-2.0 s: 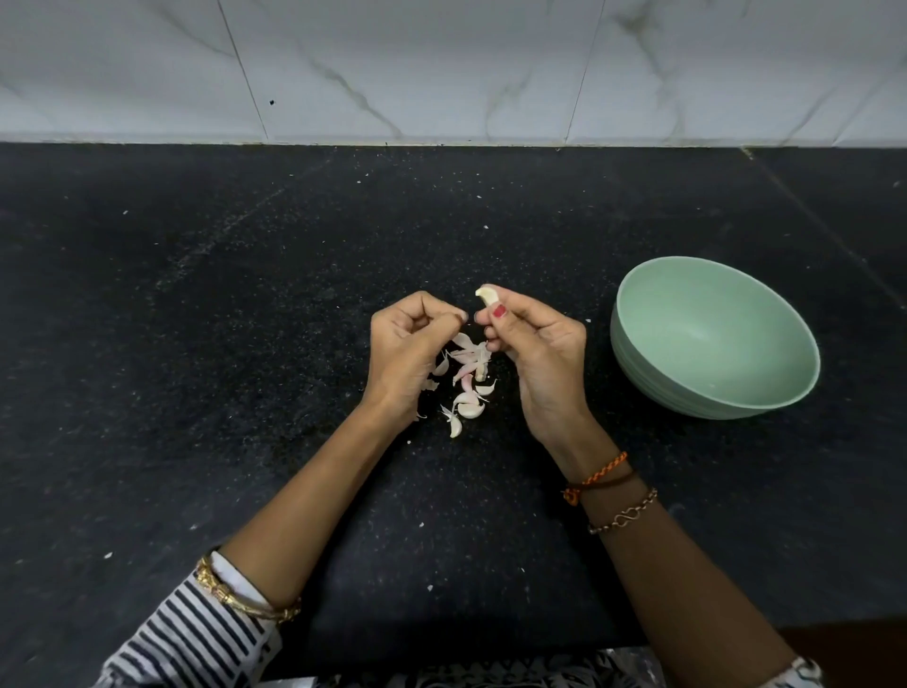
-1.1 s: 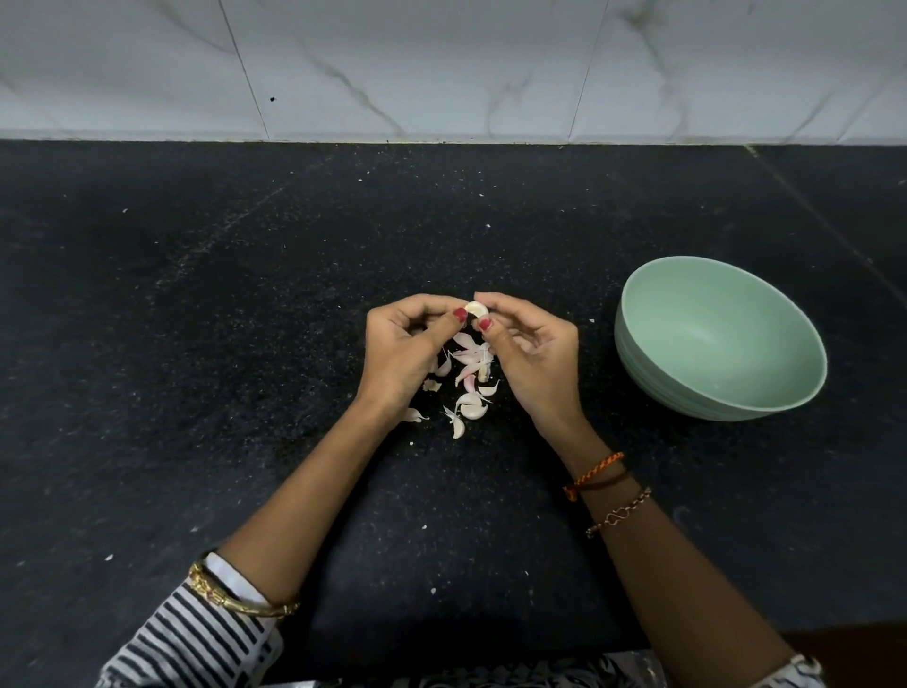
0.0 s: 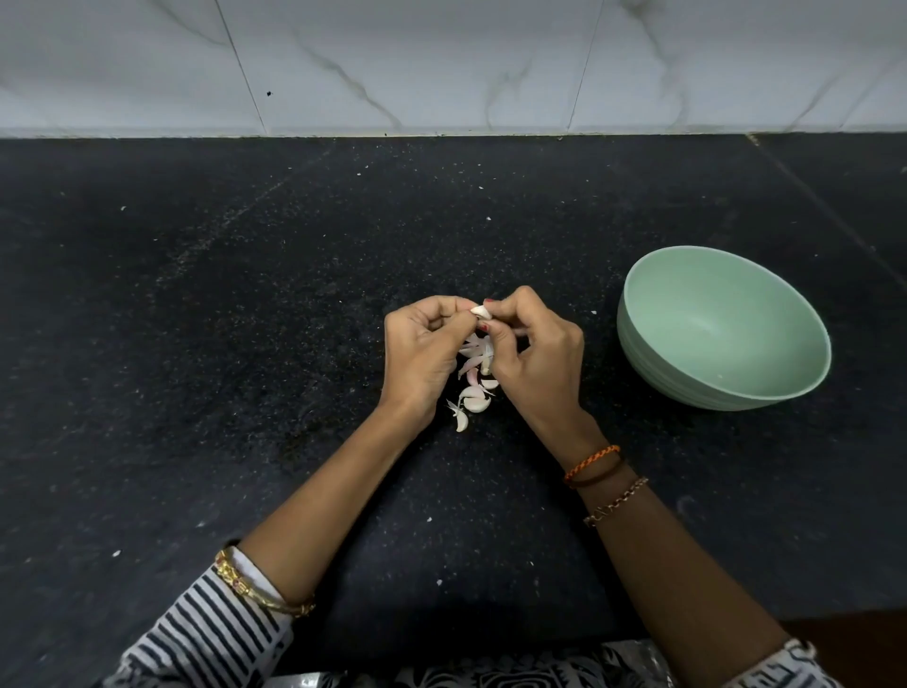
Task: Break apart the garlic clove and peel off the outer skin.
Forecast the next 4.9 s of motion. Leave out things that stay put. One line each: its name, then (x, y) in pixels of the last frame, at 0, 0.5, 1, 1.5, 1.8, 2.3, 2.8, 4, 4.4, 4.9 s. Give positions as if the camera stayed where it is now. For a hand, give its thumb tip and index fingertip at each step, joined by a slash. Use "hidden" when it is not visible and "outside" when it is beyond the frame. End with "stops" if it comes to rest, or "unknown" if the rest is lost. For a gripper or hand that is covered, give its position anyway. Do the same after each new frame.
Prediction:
pale garlic clove: (482, 312) (473, 303) (518, 276) (494, 291) (479, 303) (479, 309) (504, 289) (474, 316) (471, 307) (481, 303)
left hand: (475, 314)/(485, 316) (465, 301)/(476, 302) (472, 312)/(478, 312) (457, 308)/(461, 289) (465, 309)/(477, 301) (467, 314)/(475, 313) (432, 295)/(439, 307) (457, 301)/(457, 306) (458, 296)/(468, 295) (471, 305)/(474, 289)
right hand: (493, 309)/(491, 311) (478, 309)/(471, 288) (517, 285)/(503, 277) (497, 301)/(492, 283) (484, 308)/(481, 291) (483, 314)/(481, 295) (503, 296)/(491, 287) (477, 312)/(472, 303) (474, 312)/(475, 285) (484, 306)/(479, 293)

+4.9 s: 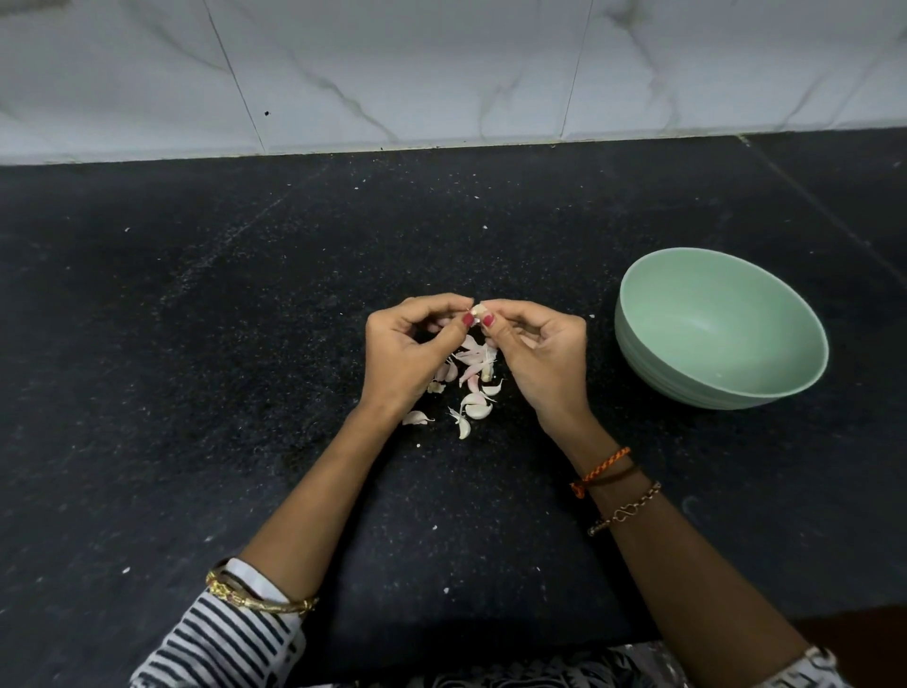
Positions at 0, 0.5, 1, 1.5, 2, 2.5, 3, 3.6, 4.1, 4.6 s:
pale garlic clove: (479, 311) (478, 316) (478, 310) (483, 313) (484, 314) (478, 314) (482, 319) (480, 312) (476, 312) (508, 296)
left hand: (469, 313)/(472, 297) (473, 321)/(466, 311) (464, 318)/(456, 317) (471, 320)/(468, 313) (471, 322)/(468, 317) (468, 324)/(458, 322) (479, 322)/(468, 330) (474, 312)/(472, 292) (465, 311)/(474, 292) (437, 298)/(453, 295)
right hand: (482, 313)/(477, 300) (482, 320)/(480, 298) (485, 315)/(486, 294) (486, 316)/(488, 297) (488, 319)/(490, 299) (491, 316)/(490, 300) (484, 323)/(479, 308) (482, 319)/(474, 312) (481, 316)/(472, 305) (501, 299)/(498, 282)

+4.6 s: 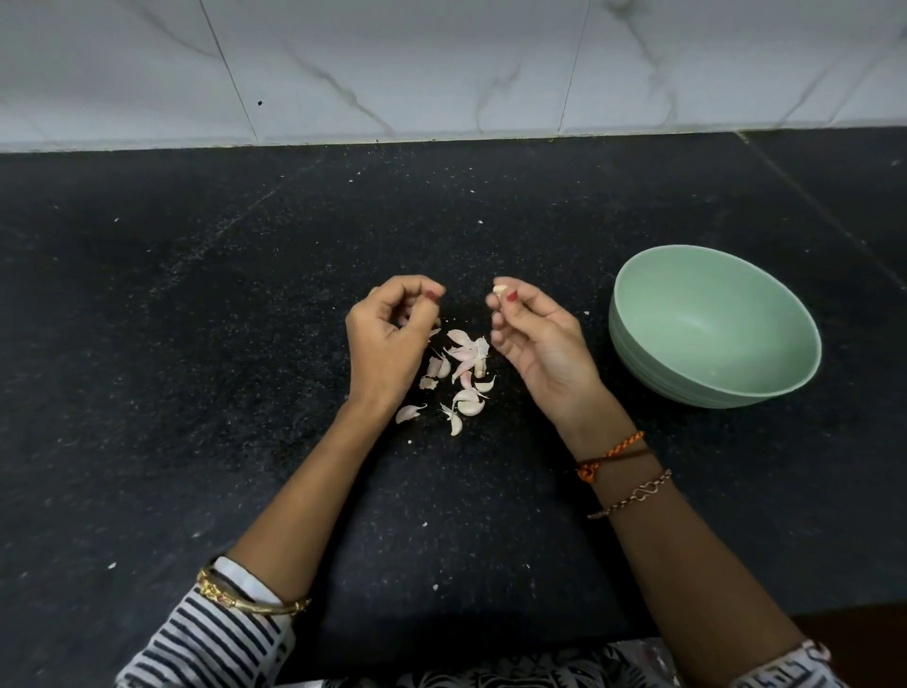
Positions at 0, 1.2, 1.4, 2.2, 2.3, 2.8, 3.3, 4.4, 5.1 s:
pale garlic clove: (502, 292) (474, 310) (479, 297) (473, 306) (474, 308) (472, 312) (489, 297) (482, 298) (471, 306)
left hand: (430, 293)/(446, 290) (467, 309)/(465, 304) (473, 310)/(473, 304) (461, 307)/(463, 288) (459, 308)/(461, 289) (462, 314)/(453, 300) (435, 306)/(438, 287) (457, 308)/(465, 309) (463, 302)/(458, 291)
right hand: (495, 295)/(491, 278) (469, 318)/(473, 303) (477, 305)/(482, 294) (483, 299)/(472, 307) (482, 300)/(475, 310) (482, 303)/(476, 304) (489, 293)/(475, 297) (477, 297)/(466, 287) (471, 312)/(463, 301)

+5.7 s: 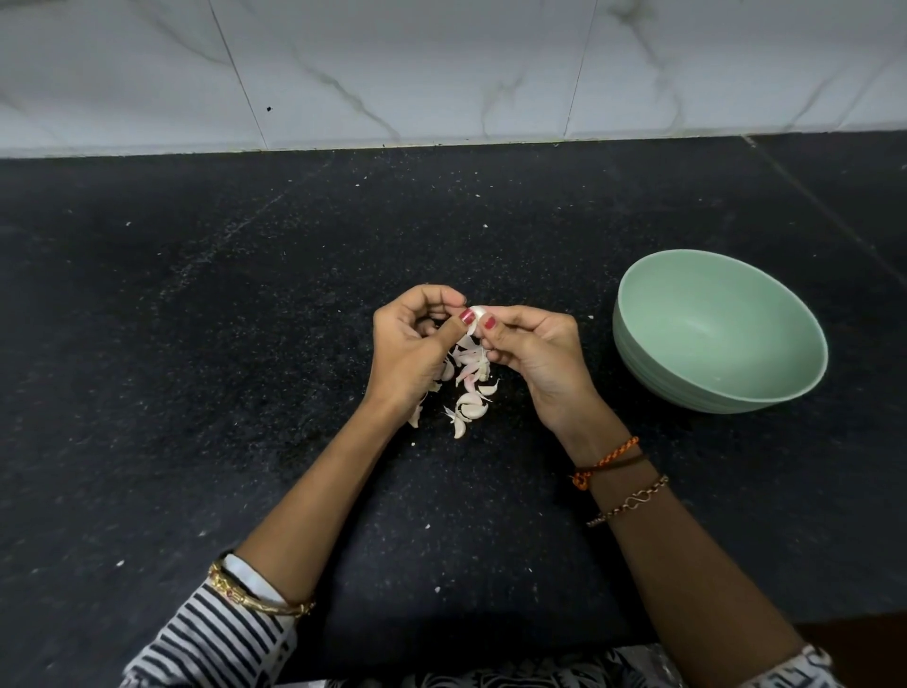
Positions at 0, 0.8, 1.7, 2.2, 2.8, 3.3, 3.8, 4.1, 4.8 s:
pale garlic clove: (476, 315) (480, 299) (470, 294) (472, 298) (473, 295) (474, 300) (477, 297) stops
left hand: (471, 310)/(466, 299) (471, 311)/(488, 304) (461, 278)/(473, 281) (464, 288)/(472, 274) (473, 286)/(484, 300) (466, 288)/(472, 295) (468, 284)/(475, 296) (467, 281)/(475, 298) (468, 276)/(476, 293)
right hand: (474, 321)/(466, 310) (476, 307)/(470, 292) (475, 297)/(480, 278) (482, 288)/(476, 295) (489, 282)/(493, 308) (486, 278)/(486, 302) (482, 277)/(480, 298) (478, 287)/(471, 292) (481, 276)/(481, 299)

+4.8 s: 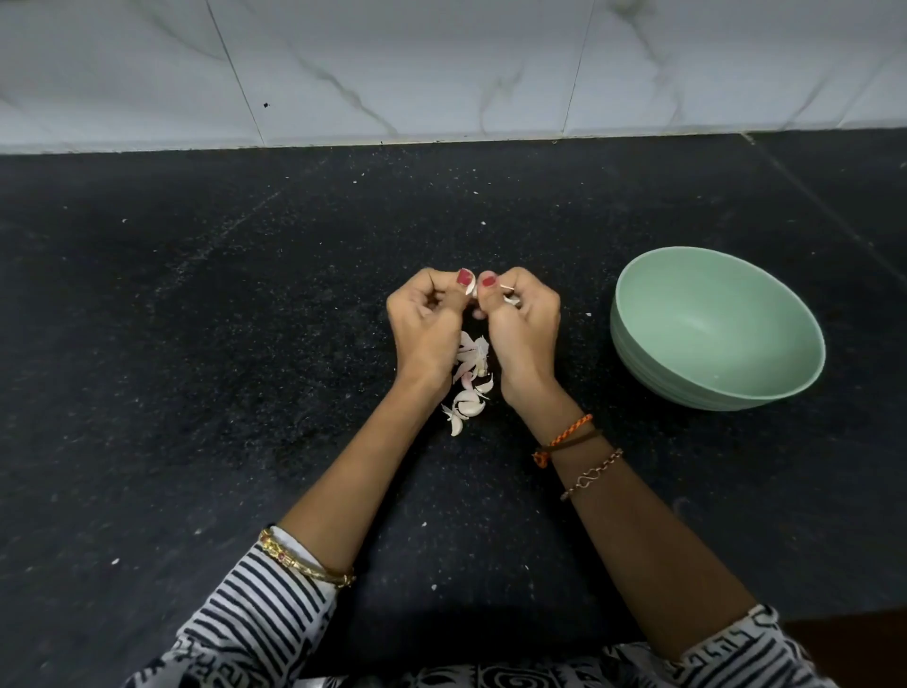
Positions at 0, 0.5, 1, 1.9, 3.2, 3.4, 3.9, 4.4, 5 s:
pale garlic clove: (472, 288) (485, 302) (469, 280) (455, 268) (482, 276) (483, 277) (479, 284) (481, 284) (486, 279)
left hand: (465, 273)/(473, 290) (475, 273)/(476, 288) (481, 286)/(481, 286) (437, 256)/(451, 264) (480, 280)/(487, 276) (479, 279)/(488, 275) (482, 280)/(488, 286) (484, 283)/(486, 286) (483, 275)/(483, 283)
right hand: (478, 273)/(478, 296) (483, 270)/(479, 286) (488, 263)/(490, 296) (484, 277)/(463, 252) (485, 276)/(481, 261) (482, 277)/(481, 262) (477, 282)/(471, 270) (480, 284)/(472, 270) (485, 277)/(479, 262)

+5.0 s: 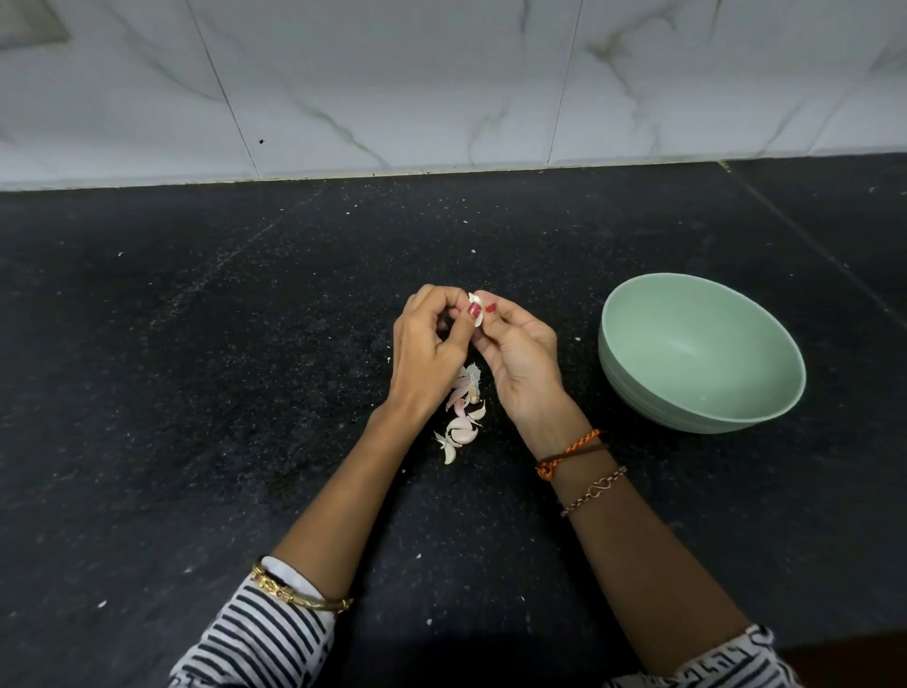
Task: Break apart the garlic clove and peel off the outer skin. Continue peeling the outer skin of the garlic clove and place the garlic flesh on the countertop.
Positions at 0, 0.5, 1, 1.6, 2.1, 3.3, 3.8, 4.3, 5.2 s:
pale garlic clove: (476, 308) (465, 311) (473, 309) (462, 315) hidden hidden (624, 484) (638, 505) (638, 505)
pinkish unpeeled garlic clove: (462, 434) (462, 434) (462, 434) (462, 434) (462, 434) (462, 434) (462, 434) (462, 434) (459, 387)
left hand: (473, 304)/(473, 312) (448, 304)/(452, 316) (431, 289)/(435, 276) (453, 301)/(463, 300) (430, 308)/(446, 297) (427, 334)/(438, 330) (436, 348)/(453, 342) (428, 350)/(440, 349) (419, 333)/(430, 323)
right hand: (475, 306)/(469, 292) (459, 320)/(461, 298) (479, 303)/(469, 297) (463, 317)/(463, 306) (469, 324)/(460, 308) (480, 330)/(480, 361) (604, 487)/(621, 477) (599, 474)/(614, 452) (453, 395)/(440, 370)

